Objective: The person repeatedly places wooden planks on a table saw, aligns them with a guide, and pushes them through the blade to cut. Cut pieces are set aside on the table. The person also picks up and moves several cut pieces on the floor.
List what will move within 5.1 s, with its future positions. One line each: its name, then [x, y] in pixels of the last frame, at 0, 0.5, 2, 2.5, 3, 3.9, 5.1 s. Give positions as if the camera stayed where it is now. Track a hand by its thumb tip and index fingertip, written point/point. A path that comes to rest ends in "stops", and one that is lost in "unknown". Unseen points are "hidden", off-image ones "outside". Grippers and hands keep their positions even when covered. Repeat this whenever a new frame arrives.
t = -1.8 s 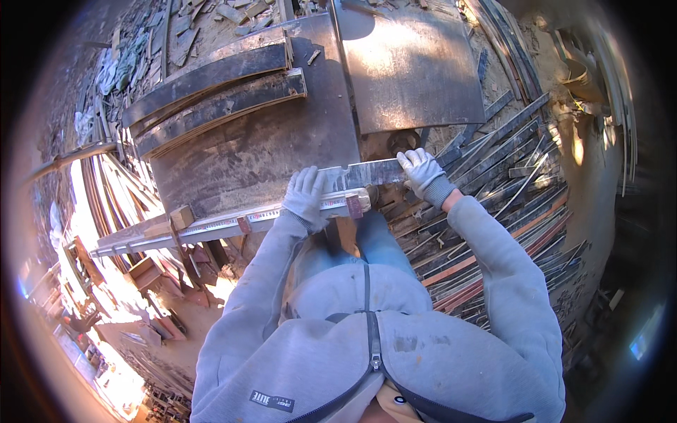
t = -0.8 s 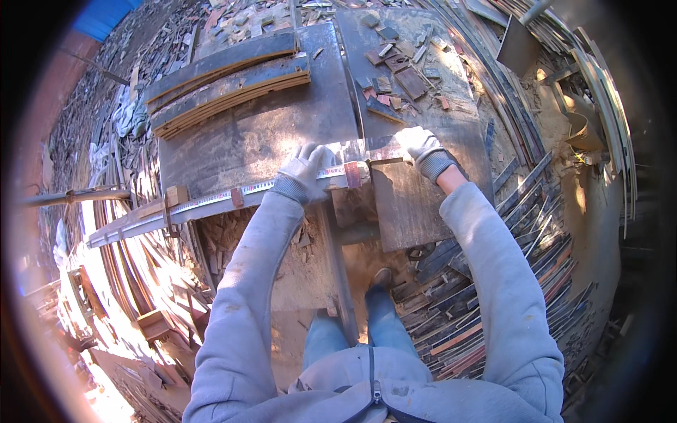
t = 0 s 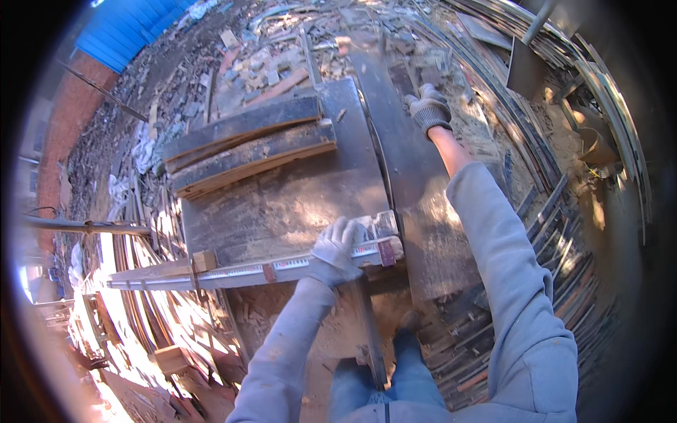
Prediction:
left hand: [362, 261]/[353, 221] [365, 266]/[351, 220] [323, 282]/[309, 255] [433, 264]/[421, 264] [501, 219]/[492, 223] [519, 166]/[508, 167] [485, 159]/[484, 164]
right hand: [407, 97]/[424, 92] [387, 224]/[382, 209] [551, 362]/[547, 361] [523, 240]/[525, 245] [488, 225]/[502, 225] [486, 155]/[496, 150] [485, 176]/[487, 181]

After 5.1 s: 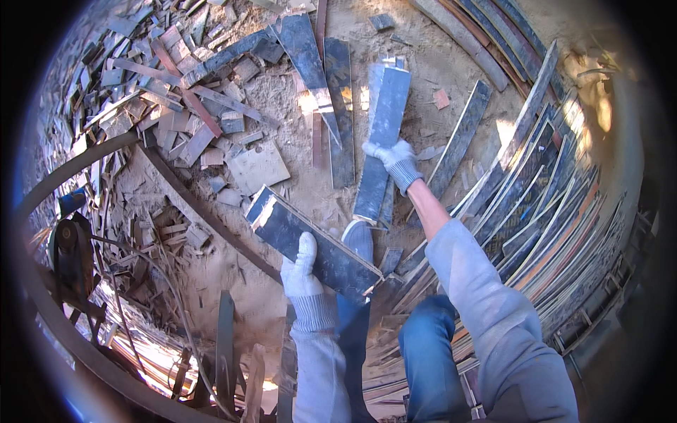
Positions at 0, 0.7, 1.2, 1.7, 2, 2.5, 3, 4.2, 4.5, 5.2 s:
bundle of short dark planks: [314, 245] [297, 248] [332, 246] [310, 261] [284, 271] [417, 342] outside outside outside outside
bunch of longer blue-black planks: [383, 143] [292, 100] [395, 209] hidden hidden hidden hidden hidden hidden hidden
tapered dark plank: [308, 66] [308, 66] [308, 66] [308, 66] [293, 71] [422, 333] [576, 397] outside outside outside
left hand: [302, 235]/[311, 229] [281, 240]/[298, 229] [322, 248]/[323, 238] [307, 265]/[319, 249] [290, 280]/[299, 263] [400, 345]/[423, 314] outside outside outside outside
right hand: [365, 147]/[375, 147] [278, 130]/[308, 100] [408, 273]/[403, 186] [349, 215]/[365, 220] [280, 120]/[314, 91] [519, 377]/[499, 334] unknown

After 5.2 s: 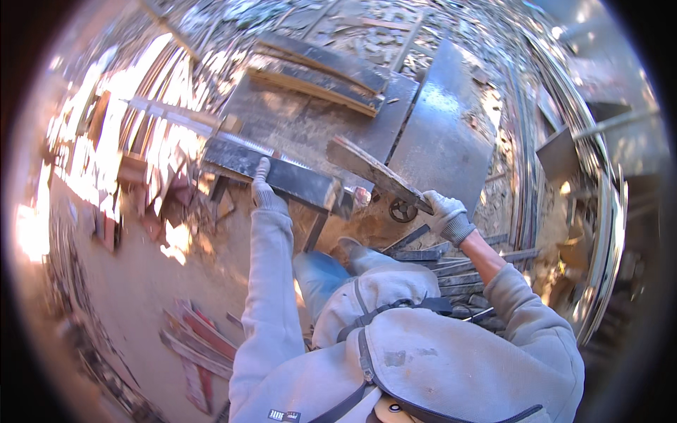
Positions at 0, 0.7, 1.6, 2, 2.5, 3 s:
sliding saw table with ruler guide: [307, 127] [307, 127] [336, 134] [338, 127] [343, 121] [347, 122]
bundle of short dark planks: [273, 174] [280, 109] stops
tapered dark plank: [376, 172] [375, 183] [378, 183] [378, 182] [382, 180] [383, 214]
left hand: [263, 157]/[272, 156] [334, 177]/[330, 129] [334, 199]/[357, 164] [337, 195]/[359, 162] stops
right hand: [420, 210]/[424, 199] [405, 230]/[416, 213] [415, 218]/[421, 201] [418, 212]/[421, 201] [420, 208]/[427, 205] [383, 248]/[391, 245]

